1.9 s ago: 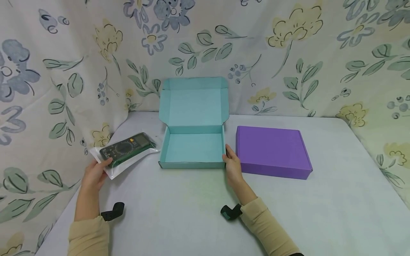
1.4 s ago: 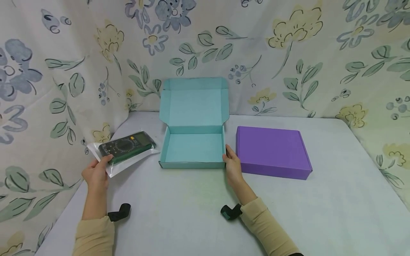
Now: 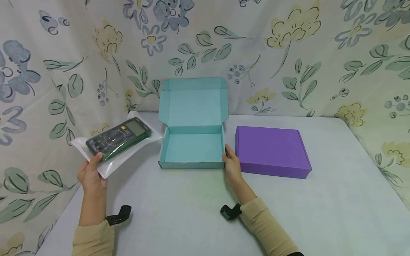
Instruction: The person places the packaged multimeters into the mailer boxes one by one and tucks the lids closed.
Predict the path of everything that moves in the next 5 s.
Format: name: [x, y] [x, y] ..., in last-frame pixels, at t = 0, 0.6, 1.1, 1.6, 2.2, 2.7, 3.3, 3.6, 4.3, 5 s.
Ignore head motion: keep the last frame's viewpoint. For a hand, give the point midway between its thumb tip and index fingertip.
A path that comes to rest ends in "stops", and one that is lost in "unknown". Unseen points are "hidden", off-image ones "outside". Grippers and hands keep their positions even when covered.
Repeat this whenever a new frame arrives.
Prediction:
green multimeter in plastic bag: [119, 140] [139, 138] [158, 138] [168, 139] [178, 142] [184, 144] [193, 143] [194, 141] [193, 141] [193, 144]
left hand: [97, 150] [116, 146] [134, 145] [143, 144] [151, 145] [158, 145] [169, 142] [170, 140] [169, 137] [169, 143]

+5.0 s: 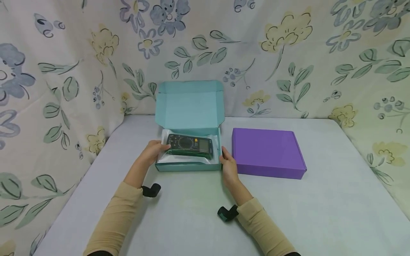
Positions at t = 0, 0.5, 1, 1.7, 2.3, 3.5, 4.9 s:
left hand: [166, 146] [167, 150] [169, 145] [170, 141] [149, 127] [151, 114] [154, 124]
right hand: [221, 151] [221, 151] [221, 151] [223, 147] [233, 128] [229, 114] [222, 125]

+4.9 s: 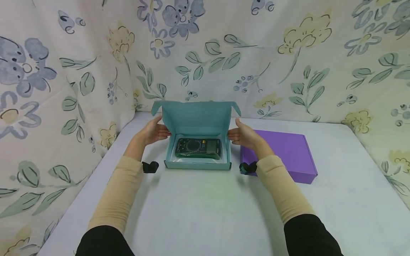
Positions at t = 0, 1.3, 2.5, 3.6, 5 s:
teal mailer box: [198, 137] [198, 143] [198, 147] [198, 148] [198, 150]
left hand: [165, 122] [155, 128] [157, 144] [156, 150] [163, 164]
right hand: [232, 126] [240, 125] [235, 146] [233, 154] [229, 162]

